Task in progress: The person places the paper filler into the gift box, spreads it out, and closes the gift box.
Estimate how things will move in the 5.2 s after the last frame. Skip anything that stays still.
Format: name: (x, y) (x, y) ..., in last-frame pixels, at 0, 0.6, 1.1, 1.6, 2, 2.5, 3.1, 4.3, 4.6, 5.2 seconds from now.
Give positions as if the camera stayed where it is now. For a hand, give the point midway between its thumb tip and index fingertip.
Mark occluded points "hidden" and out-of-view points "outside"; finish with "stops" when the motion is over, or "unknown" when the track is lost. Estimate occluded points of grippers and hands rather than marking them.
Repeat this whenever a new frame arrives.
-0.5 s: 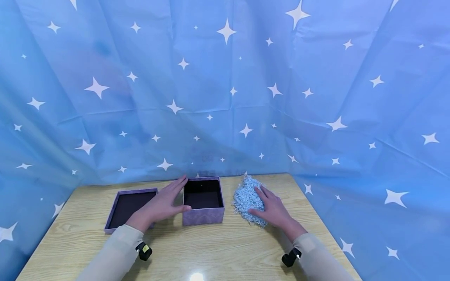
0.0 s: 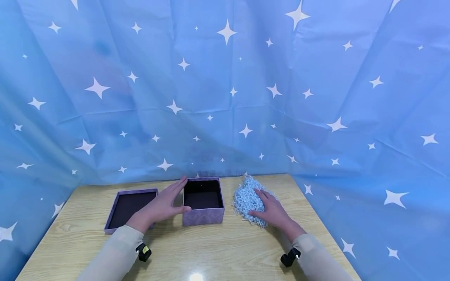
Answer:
light blue shredded paper filler: (250, 201) (249, 200) (249, 199) (251, 196) (250, 192) (249, 187) (243, 181) (223, 181) (215, 183) (207, 189)
right hand: (257, 200) (258, 199) (259, 197) (261, 193) (261, 189) (260, 184) (254, 179) (232, 179) (225, 180) (215, 185)

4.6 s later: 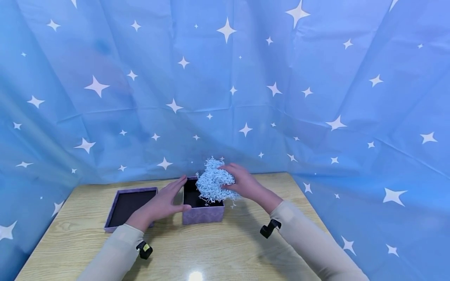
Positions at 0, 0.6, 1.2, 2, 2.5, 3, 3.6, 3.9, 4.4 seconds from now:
light blue shredded paper filler: (215, 182) (207, 187) (202, 191) (196, 193) (194, 195) (195, 196) (200, 196) (196, 197) (195, 196)
right hand: (224, 179) (215, 184) (208, 189) (200, 195) (197, 197) (198, 197) (202, 194) (198, 196) (199, 198)

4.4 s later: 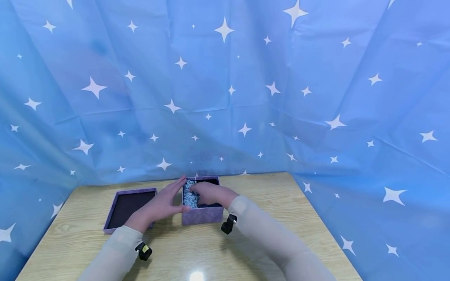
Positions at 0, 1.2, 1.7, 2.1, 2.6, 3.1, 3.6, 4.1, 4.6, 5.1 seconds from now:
small light blue paper strand: hidden hidden hidden (229, 211) (231, 202) (228, 186) (214, 178) (205, 187) hidden hidden
right hand: (198, 198) (234, 206) (234, 210) (235, 211) (237, 201) (232, 185) (216, 176) (210, 186) (206, 190) (198, 196)

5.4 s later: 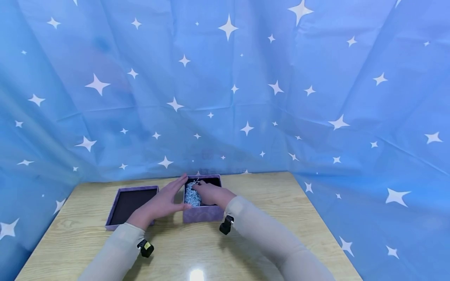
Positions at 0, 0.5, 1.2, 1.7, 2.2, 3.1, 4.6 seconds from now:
right hand: (200, 193) (197, 193) (201, 189) (203, 196) (203, 195) (200, 196) (194, 206)

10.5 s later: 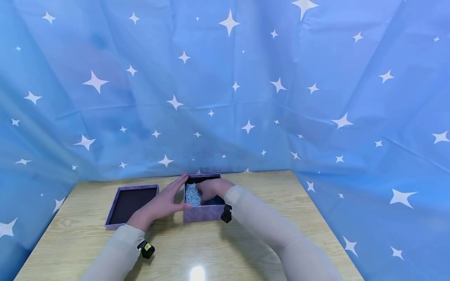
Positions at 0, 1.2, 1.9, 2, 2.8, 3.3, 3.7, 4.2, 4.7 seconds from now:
left hand: (195, 190) (196, 190) (195, 190) (195, 190) (195, 189) (195, 189) (182, 180) (149, 185) (123, 201)
right hand: (204, 200) (202, 199) (199, 197) (200, 196) (206, 191) (209, 192) (198, 185) (163, 195) (151, 211)

